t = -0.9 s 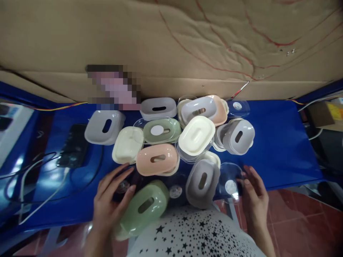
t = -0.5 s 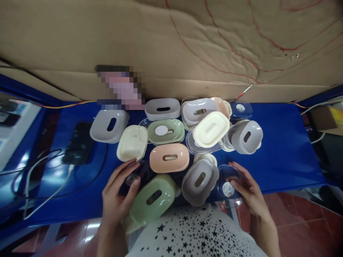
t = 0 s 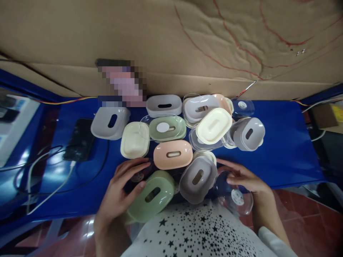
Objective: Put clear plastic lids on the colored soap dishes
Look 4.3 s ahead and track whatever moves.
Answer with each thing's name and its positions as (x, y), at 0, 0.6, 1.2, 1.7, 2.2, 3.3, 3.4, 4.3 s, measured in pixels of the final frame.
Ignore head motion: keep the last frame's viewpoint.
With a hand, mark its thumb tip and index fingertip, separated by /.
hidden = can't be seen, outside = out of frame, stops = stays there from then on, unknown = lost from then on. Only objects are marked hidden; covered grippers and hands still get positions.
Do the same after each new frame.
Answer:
green scalloped soap dish: (152, 196) (150, 197) (156, 186) (181, 208) (197, 122) (184, 160) (184, 160) (245, 139)
gray soap dish: (198, 178) (190, 186) (190, 191) (198, 185) (207, 137) (205, 132) (205, 126) (193, 120)
peach soap dish: (173, 155) (164, 155) (171, 149) (193, 152) (218, 83) (214, 101) stops
clear plastic lid: (235, 193) (221, 199) (217, 198) (212, 202) (222, 147) hidden hidden hidden
clear plastic lid: (138, 176) (135, 171) (133, 168) stops
cream soap dish tray: (129, 221) (129, 221) (129, 221) (129, 221) (129, 221) (169, 191) (169, 186) (165, 134)
cream soap dish tray: (207, 156) (203, 165) (195, 162) (204, 163) (198, 163) stops
cream soap dish tray: hidden hidden hidden hidden (247, 101) (234, 99) stops
left hand: (143, 179)/(150, 165) (149, 179)/(153, 162) (157, 179)/(161, 157) unknown
right hand: (227, 181)/(215, 160) (223, 198)/(191, 173) (221, 203)/(185, 178) (225, 205)/(186, 171) (236, 118)/(228, 112) (206, 156)/(204, 143) (209, 153)/(214, 140) (240, 151)/(249, 143)

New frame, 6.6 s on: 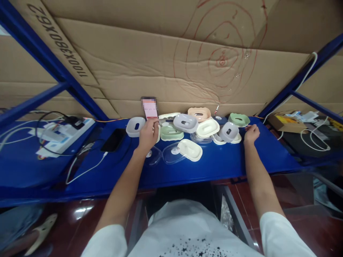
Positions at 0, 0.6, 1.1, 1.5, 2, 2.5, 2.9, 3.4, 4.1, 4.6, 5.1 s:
gray soap dish: (185, 122) (185, 122) (185, 122) (184, 123) (195, 149) (200, 151) (189, 155) (185, 162) (175, 165) (188, 157) (190, 155)
clear plastic lid: hidden hidden hidden hidden (172, 140) (167, 142) (169, 145) (170, 147) (181, 145) (196, 153) (191, 156)
clear plastic lid: (173, 153) (175, 153) (148, 149) (135, 153) stops
cream soap dish tray: (190, 149) (190, 149) (192, 151) (188, 154) (188, 154) (188, 154) (184, 165) hidden hidden hidden hidden
left hand: (156, 125)/(160, 122) (177, 161)/(184, 142) (150, 153)/(150, 139) (141, 158)/(137, 143) (158, 170)/(163, 158) (165, 155)/(166, 152) (165, 157)/(169, 152) (181, 176)/(182, 163) (167, 180)/(168, 177) (182, 170)/(180, 150) (183, 167)/(182, 146)

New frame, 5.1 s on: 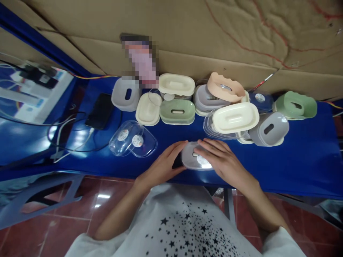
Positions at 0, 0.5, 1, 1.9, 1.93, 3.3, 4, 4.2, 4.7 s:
gray soap dish: (197, 156) (198, 158) (193, 158) (178, 146) (176, 145) (152, 148) (150, 154) (149, 154) (170, 141)
clear plastic lid: (199, 156) (201, 158) (194, 158) (180, 147) (179, 146) (153, 149) (150, 155) (149, 155) (171, 141)
green soap dish: (177, 111) (177, 111) (177, 111) (177, 111) (177, 111) (200, 155) (239, 168) (209, 159) (214, 158)
cream soap dish tray: hidden hidden hidden hidden hidden (176, 127) (206, 156) (192, 162) (194, 160)
left hand: (186, 166)/(189, 142) (194, 175)/(193, 143) (188, 171)/(191, 147) (112, 157)/(115, 160) (108, 158)/(113, 162) (157, 163)/(152, 156) (205, 180)/(215, 174) (176, 177)/(184, 170) (172, 153)/(175, 140)
right hand: (205, 160)/(192, 152) (199, 174)/(196, 150) (194, 175)/(188, 158) (179, 161)/(179, 142) (176, 161)/(176, 143) (194, 164)/(192, 151) (233, 183)/(232, 172) (215, 176)/(207, 167) (210, 173)/(208, 163)

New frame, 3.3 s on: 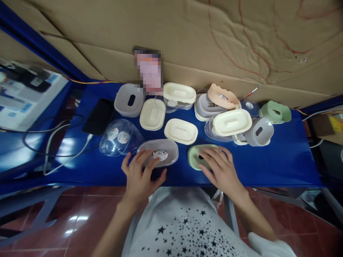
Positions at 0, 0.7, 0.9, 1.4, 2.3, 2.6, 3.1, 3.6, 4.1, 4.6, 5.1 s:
gray soap dish: (158, 153) (156, 158) (156, 159) (177, 145) (190, 130) stops
clear plastic lid: (159, 153) (156, 160) (156, 159) (177, 145) (192, 130) stops
clear plastic lid: (128, 138) (128, 138) (128, 138) (128, 138) (128, 138) (128, 138) (128, 138) (128, 138) (128, 138) (153, 145) (176, 178)
clear plastic lid: (114, 137) (114, 137) (114, 137) (114, 137) (114, 137) (114, 137) (137, 144) (192, 160) (194, 152) (196, 151) (146, 141)
green soap dish: (204, 157) (240, 167) (212, 161) (216, 160) (218, 166) (201, 160) (188, 155) (190, 154) (193, 151) (195, 151) (147, 141)
cream soap dish tray: (181, 131) (209, 158) (197, 164) (199, 162) (202, 159) (184, 162) hidden hidden hidden hidden hidden
left hand: (163, 167)/(160, 160) (210, 180)/(218, 174) (183, 179)/(191, 172) (178, 157)/(181, 144) (205, 173)/(202, 170) (168, 164)/(165, 156) (148, 158)/(145, 147) (173, 180)/(185, 175) (187, 167)/(188, 158) (170, 165)/(179, 155) (178, 189)/(183, 176)
right hand: (199, 166)/(197, 153) (234, 181)/(233, 170) (218, 176)/(211, 168) (213, 173)/(212, 163) (213, 182)/(214, 169) (207, 175)/(198, 168) (192, 172)/(187, 161) (200, 175)/(205, 157) (202, 166)/(198, 154) (203, 165)/(197, 156) (222, 148)/(231, 136)

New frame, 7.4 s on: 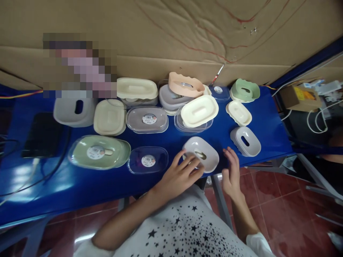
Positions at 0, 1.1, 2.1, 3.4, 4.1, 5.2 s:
green scalloped soap dish: (245, 90) (245, 90) (245, 90) (245, 90) (245, 90) (246, 100)
clear plastic lid: (148, 160) (185, 151) (143, 159) (99, 176) stops
gray soap dish: (201, 154) (186, 152) (144, 158) (103, 174) stops
gray soap dish: (245, 141) (245, 141) (245, 141) (181, 154) (178, 153) (140, 149)
left hand: (196, 170)/(201, 169) (191, 163)/(192, 148) (144, 173)/(137, 157) (176, 170)/(180, 168) (169, 171)/(177, 164) (168, 173)/(174, 167)
right hand: (221, 168)/(223, 153) (195, 166)/(203, 143) (207, 152)/(210, 137) (198, 168)/(201, 154) (201, 158)/(193, 148) (248, 108)/(245, 106)

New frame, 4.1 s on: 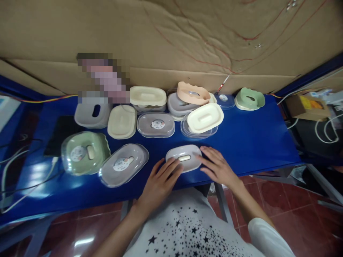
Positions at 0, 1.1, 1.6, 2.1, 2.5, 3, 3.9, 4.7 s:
green scalloped soap dish: (250, 99) (252, 108) (218, 173) (191, 167) (191, 160) (183, 166) (198, 161) (195, 160)
gray soap dish: (184, 158) (148, 152) stops
clear plastic lid: (225, 100) (225, 100) (225, 100) (225, 100) (225, 100) (225, 100) (225, 100) (220, 149)
cream soap dish tray: (242, 107) (242, 107) (242, 107) (258, 140) (219, 162) (208, 155) hidden hidden
left hand: (174, 175)/(183, 168) (174, 177)/(180, 171) (208, 184)/(216, 174) (187, 179)/(187, 168) (182, 174)/(186, 163) (177, 180)/(181, 170) (190, 175)/(195, 164) (186, 175)/(189, 161)
right hand: (206, 164)/(199, 154) (253, 116)/(250, 114) (224, 157)/(215, 151) (250, 150)/(253, 142) (218, 179)/(211, 171) (225, 155)/(220, 147) (206, 174)/(209, 155) (219, 160)/(217, 149)

